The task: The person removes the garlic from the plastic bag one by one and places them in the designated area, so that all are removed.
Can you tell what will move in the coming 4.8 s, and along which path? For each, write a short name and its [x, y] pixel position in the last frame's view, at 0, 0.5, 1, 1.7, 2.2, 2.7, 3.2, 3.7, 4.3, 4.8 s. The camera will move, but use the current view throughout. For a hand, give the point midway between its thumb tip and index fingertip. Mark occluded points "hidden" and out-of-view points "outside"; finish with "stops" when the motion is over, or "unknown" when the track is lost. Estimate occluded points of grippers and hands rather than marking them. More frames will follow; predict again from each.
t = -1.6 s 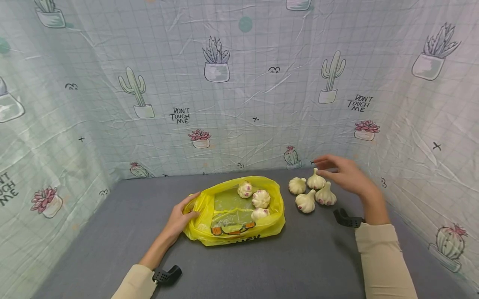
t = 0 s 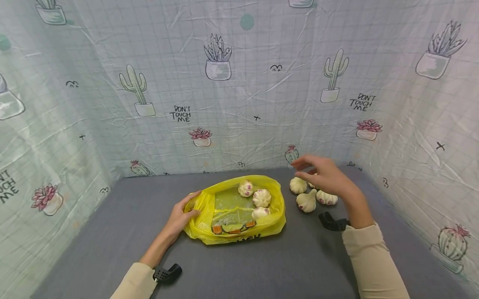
white garlic bulb: [261, 214] [261, 214] [261, 214] [261, 214] [254, 212] [255, 213] [249, 214] [246, 214] [242, 214] [240, 214]
right hand: [292, 170] [278, 176] [262, 194] [255, 210] [248, 209] [256, 208] [250, 213] [247, 215] [244, 215] [246, 207]

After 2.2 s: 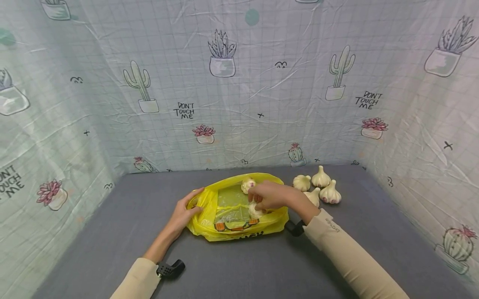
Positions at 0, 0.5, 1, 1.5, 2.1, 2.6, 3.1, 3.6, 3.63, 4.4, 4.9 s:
white garlic bulb: [257, 210] [258, 211] [252, 212] [249, 212] [245, 212] [243, 212] [247, 210] [249, 205] [249, 205] [260, 201] [265, 201]
right hand: [251, 207] [259, 206] [253, 211] [250, 213] [246, 213] [249, 205] [249, 200] [250, 196] [250, 195] [258, 191] [265, 192]

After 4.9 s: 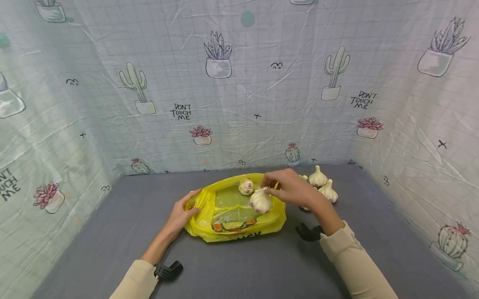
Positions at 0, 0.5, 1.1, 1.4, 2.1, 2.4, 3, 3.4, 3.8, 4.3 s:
white garlic bulb: [261, 201] [264, 196] [275, 189] [281, 186] [295, 177] [302, 174] [319, 168] [327, 167] [335, 166] [340, 169]
right hand: [262, 193] [268, 188] [279, 180] [285, 177] [302, 168] [308, 166] [328, 160] [336, 158] [344, 157] [348, 161]

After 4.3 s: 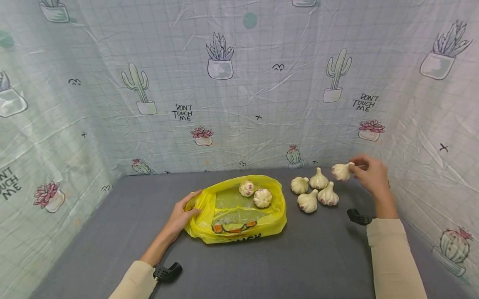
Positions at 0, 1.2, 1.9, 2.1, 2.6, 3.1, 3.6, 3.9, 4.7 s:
white garlic bulb: [341, 171] [340, 181] stops
right hand: [350, 163] [345, 172] [342, 175] [341, 175] [343, 174] [344, 174] [343, 173] [345, 171] [345, 157]

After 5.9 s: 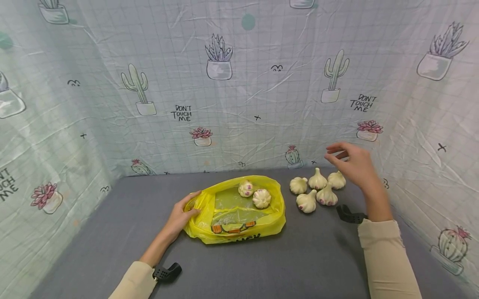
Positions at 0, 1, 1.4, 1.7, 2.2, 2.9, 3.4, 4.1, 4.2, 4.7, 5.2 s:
white garlic bulb: [261, 199] [261, 199] [261, 199] [261, 199] [261, 199] [258, 203] [255, 202] [252, 202] [252, 202] [246, 203] [245, 206]
right hand: [326, 152] [296, 160] [276, 169] [257, 179] [248, 189] [245, 197] [241, 196] [242, 195] [242, 196] [243, 196] [247, 203]

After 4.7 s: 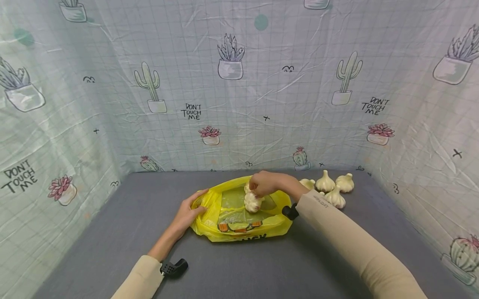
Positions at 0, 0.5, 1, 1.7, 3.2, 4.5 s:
white garlic bulb: [253, 203] [252, 206] [244, 208] [240, 210] [238, 212] [238, 203]
right hand: [251, 195] [254, 202] [247, 209] [248, 214] [248, 207] [241, 193]

